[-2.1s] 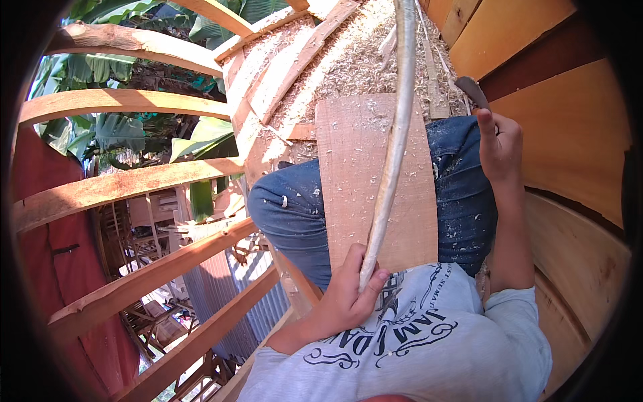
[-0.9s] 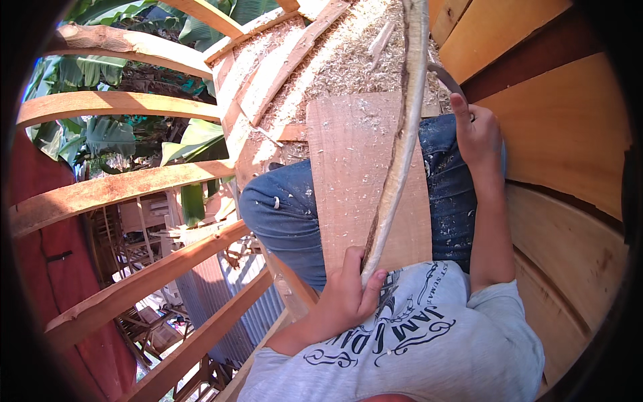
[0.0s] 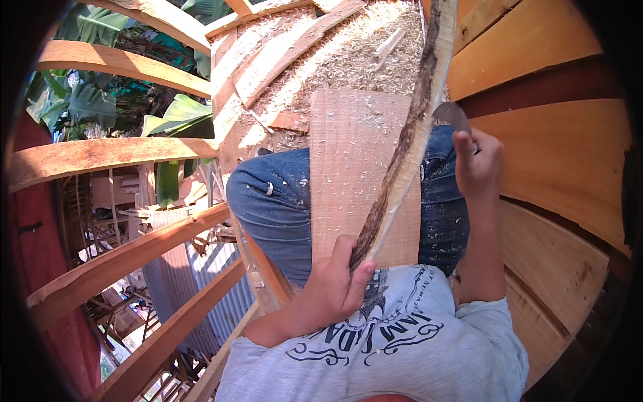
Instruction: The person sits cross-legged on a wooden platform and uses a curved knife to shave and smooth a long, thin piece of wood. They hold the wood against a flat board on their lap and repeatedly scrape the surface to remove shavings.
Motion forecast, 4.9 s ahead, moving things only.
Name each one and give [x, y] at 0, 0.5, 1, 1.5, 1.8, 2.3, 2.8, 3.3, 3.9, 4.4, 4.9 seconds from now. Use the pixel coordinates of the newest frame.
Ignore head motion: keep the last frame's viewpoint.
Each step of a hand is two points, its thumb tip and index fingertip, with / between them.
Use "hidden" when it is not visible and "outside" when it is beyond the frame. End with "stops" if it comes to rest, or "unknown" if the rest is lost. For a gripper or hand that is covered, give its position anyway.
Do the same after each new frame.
long thin wooden stick: [415, 136] [403, 135] [361, 148] [349, 161] [354, 162] [359, 165] [353, 160] [373, 127] [401, 150] [389, 138] [389, 139]
curved knife: [458, 120] [467, 108] [407, 134] [380, 144] [385, 137] [399, 146] [354, 206] [388, 167] [451, 110] [412, 163] [391, 187]
left hand: [372, 261]/[361, 248] [360, 264]/[351, 253] [316, 232]/[337, 241] [316, 228]/[313, 225] [319, 228]/[315, 224] [317, 227]/[312, 226] [314, 225]/[308, 227] [334, 225]/[331, 226] [358, 247]/[353, 247] stops
right hand: [451, 140]/[476, 157] [458, 123]/[471, 143] [420, 165]/[430, 162] [395, 183]/[386, 172] [395, 180]/[390, 175] [410, 185]/[404, 171] [386, 214]/[381, 201] [396, 188]/[408, 178] [453, 145]/[460, 154] [433, 182]/[442, 185] [412, 200]/[425, 196]

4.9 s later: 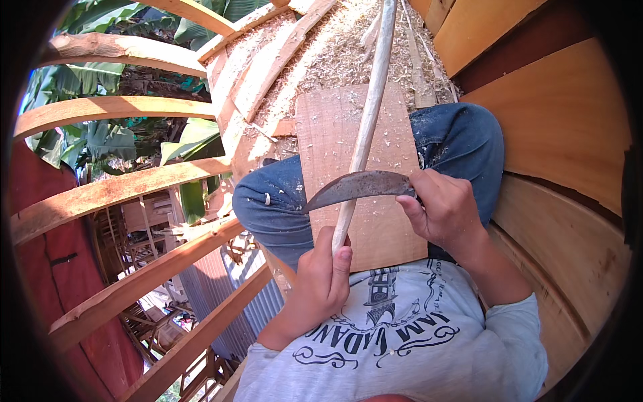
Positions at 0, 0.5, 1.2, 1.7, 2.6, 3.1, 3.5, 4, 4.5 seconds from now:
curved knife: [376, 183] [395, 150] [390, 156] [366, 209] [371, 172] [350, 209] [364, 176] [374, 152] [374, 152]
left hand: [347, 245]/[347, 245] [350, 251]/[347, 250] [347, 249]/[343, 231] [342, 253]/[342, 243] [338, 247]/[341, 246] [334, 240]/[346, 242] [336, 237]/[346, 238] [336, 234]/[344, 236] [337, 240]/[345, 239]
right hand: [399, 194]/[415, 187] [424, 161]/[439, 162] [410, 177]/[429, 169] [401, 195]/[417, 186] [405, 164]/[420, 163] [383, 197]/[398, 188] [382, 195]/[398, 188] [378, 201]/[396, 190] [383, 184]/[397, 177]

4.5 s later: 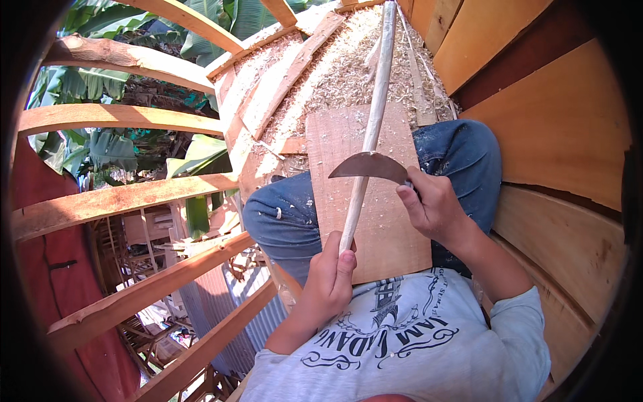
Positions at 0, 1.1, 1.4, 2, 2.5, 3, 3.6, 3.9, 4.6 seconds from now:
long thin wooden stick: [370, 143] [372, 132] [370, 133] [357, 130] [343, 152] [343, 153] [353, 147] [339, 145] [379, 153]
curved knife: [382, 167] [382, 150] [379, 159] [362, 157] [368, 124] [338, 206] [373, 113] [416, 126] [438, 97]
left hand: [349, 249]/[355, 248] [352, 241]/[359, 242] [350, 241]/[356, 243] [347, 239]/[354, 235] [340, 235]/[350, 238] [339, 244]/[351, 243] [340, 245]/[354, 249] [325, 234]/[348, 241] [357, 265]/[360, 264]
right hand: [390, 196]/[403, 190] [389, 181]/[399, 178] [387, 185]/[398, 184] [374, 184]/[384, 182] [384, 151]/[394, 154] [363, 206]/[373, 196] [389, 139]/[394, 154] [418, 148]/[418, 173] [438, 120]/[450, 143]

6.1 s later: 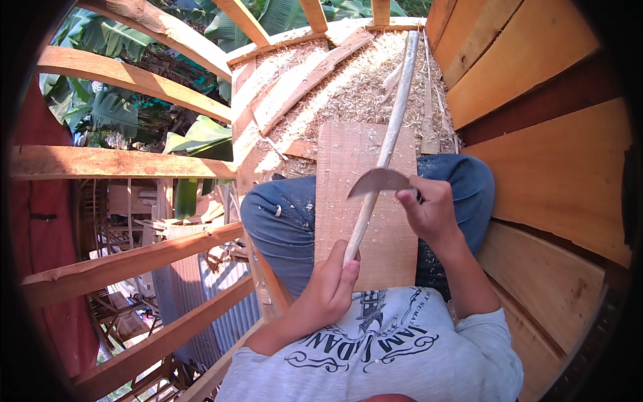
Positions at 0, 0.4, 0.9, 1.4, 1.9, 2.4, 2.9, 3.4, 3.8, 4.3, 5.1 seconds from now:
long thin wooden stick: [383, 163] [392, 159] [390, 153] [375, 149] [372, 139] [302, 157] [299, 186] [302, 197] [306, 207] [299, 226] [343, 166]
curved knife: [390, 180] [394, 180] [398, 155] [390, 136] [408, 84] [406, 99] [430, 95] [439, 99] [431, 98] [433, 98] [462, 114]
flat wooden board: [367, 205] [367, 205] [367, 205] [367, 205] [367, 205] [363, 209] [370, 203] [384, 208] [384, 212] [379, 223] [385, 212]
left hand: [355, 257]/[358, 259] [364, 251]/[363, 254] [363, 244]/[364, 246] [355, 228]/[358, 231] [355, 219]/[355, 225] [306, 223]/[307, 220] [311, 242]/[315, 228] [320, 242]/[325, 231] [320, 247]/[327, 237] [315, 268]/[322, 254] [319, 233]/[320, 237]
right hand: [388, 195]/[409, 198] [388, 203]/[409, 203] [389, 183]/[410, 187] [387, 156]/[409, 163] [393, 124]/[401, 138] [406, 114]/[416, 124] [417, 109]/[417, 123] [427, 117]/[426, 129] [417, 121]/[423, 130] [416, 124]/[427, 135] [444, 116]/[438, 123]

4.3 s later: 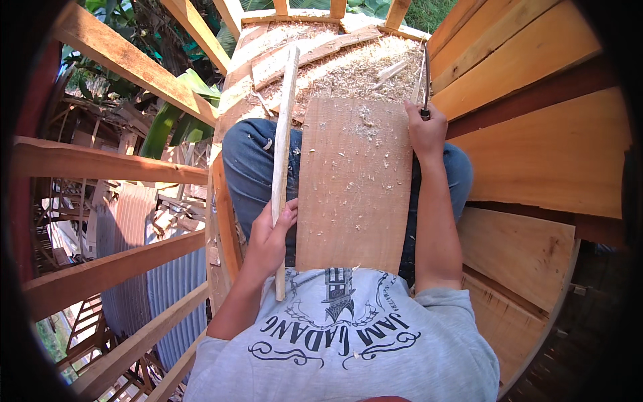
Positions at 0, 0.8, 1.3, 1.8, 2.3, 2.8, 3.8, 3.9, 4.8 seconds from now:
long thin wooden stick: [280, 163] [338, 116] [335, 120] [335, 125] [338, 123] [335, 124] [331, 121] [331, 120] [326, 116]
curved knife: [427, 85] [447, 108] [349, 126] [362, 114] [362, 114] [336, 132] [337, 127] [356, 109] [422, 76]
flat wooden board: [355, 184] [359, 180] [359, 165] stops
left hand: [288, 208]/[295, 199] [301, 170]/[299, 179] [298, 166]/[299, 176] [299, 170]/[302, 172] [300, 169]/[303, 173] [298, 170]/[301, 174] [296, 167]/[300, 174] [295, 166]/[300, 172] [291, 162]/[296, 175]
right hand: [407, 102]/[414, 115] [431, 105]/[424, 111] [348, 135]/[374, 142] [359, 120]/[390, 131] [361, 121]/[388, 132] [344, 136]/[371, 143] [340, 133]/[366, 139] [356, 122]/[380, 127] [412, 91]/[411, 115]

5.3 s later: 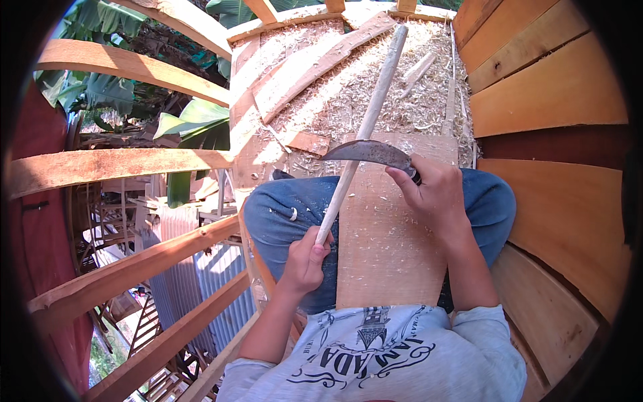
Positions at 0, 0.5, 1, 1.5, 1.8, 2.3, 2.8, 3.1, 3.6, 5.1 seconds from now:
long thin wooden stick: [351, 168] [353, 172] [361, 171] [360, 168] [364, 169] [366, 169] [354, 172] [358, 170] [351, 168] [353, 157]
curved knife: [383, 153] [396, 144] [379, 165] [398, 162] [398, 169] [433, 94] [429, 86] [365, 178] [402, 95] [462, 77]
left hand: [320, 241]/[330, 238] [324, 244]/[331, 241] [322, 244]/[332, 239] [332, 248]/[329, 238] [333, 250]/[327, 238] [330, 253]/[329, 243] [330, 255]/[328, 244] [333, 257]/[328, 243] [333, 254]/[329, 241] [329, 248]/[325, 236]
right hand: [388, 170]/[410, 174] [391, 168]/[410, 177] [385, 183]/[405, 184] [403, 182]/[419, 185] [398, 188]/[418, 189] [426, 114]/[449, 130] [426, 101]/[448, 123] [376, 181]/[416, 171] [395, 113]/[435, 119] [452, 94]/[455, 120]

